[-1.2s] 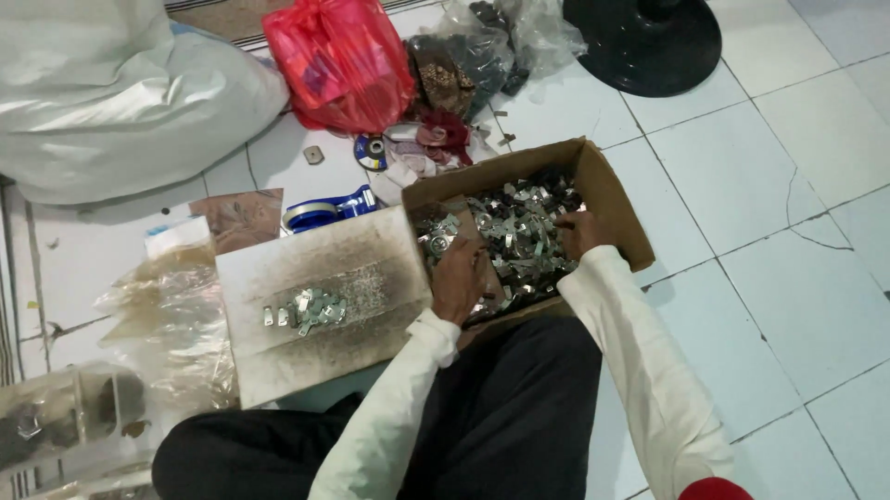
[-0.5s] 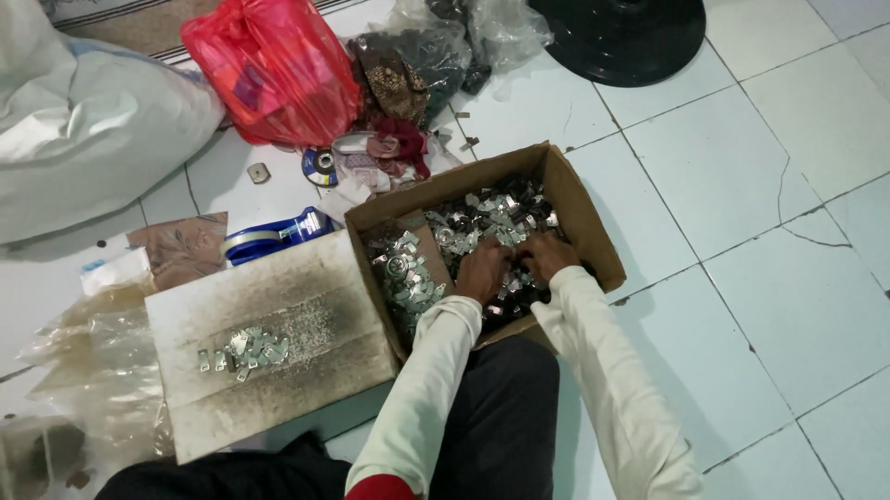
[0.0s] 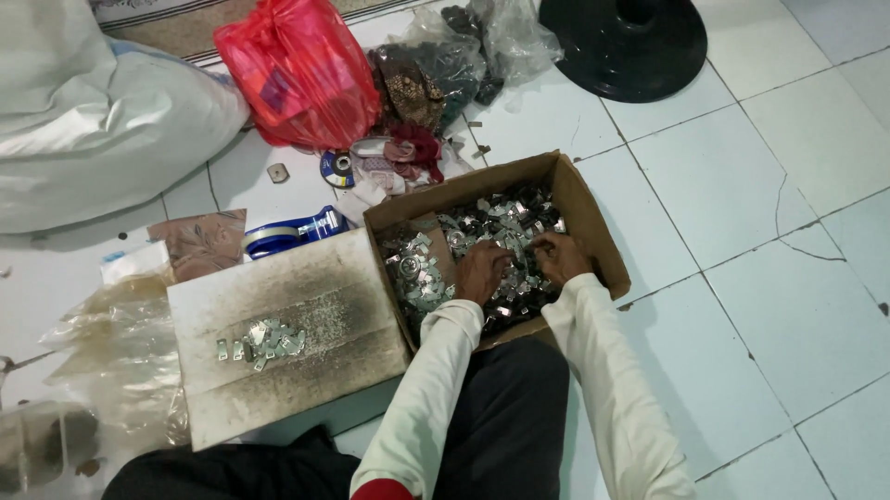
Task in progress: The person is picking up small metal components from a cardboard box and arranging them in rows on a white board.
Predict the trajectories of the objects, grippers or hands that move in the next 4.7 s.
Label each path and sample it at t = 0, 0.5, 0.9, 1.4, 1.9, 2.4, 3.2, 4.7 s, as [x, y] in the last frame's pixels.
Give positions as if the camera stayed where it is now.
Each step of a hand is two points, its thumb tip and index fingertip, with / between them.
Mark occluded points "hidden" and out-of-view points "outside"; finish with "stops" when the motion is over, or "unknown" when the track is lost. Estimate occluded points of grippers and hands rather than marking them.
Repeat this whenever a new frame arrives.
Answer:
small silver metal clip: [508, 254] [480, 259] [318, 308] [274, 328] hidden hidden hidden hidden
small silver metal clip: [531, 247] [539, 235] [403, 287] [343, 315] hidden hidden hidden hidden
left hand: [505, 256]/[514, 255] [483, 262]/[487, 255] [320, 312]/[321, 304] [282, 320]/[280, 311] [479, 258]/[475, 257] [513, 258]/[509, 260] [431, 281]/[429, 261] [448, 270]/[449, 266]
right hand: [535, 250]/[528, 241] [540, 238]/[537, 228] [410, 289]/[404, 279] [349, 317]/[339, 311] [537, 251]/[535, 238] [536, 265]/[537, 257] [541, 234]/[554, 222] [524, 243]/[521, 235]

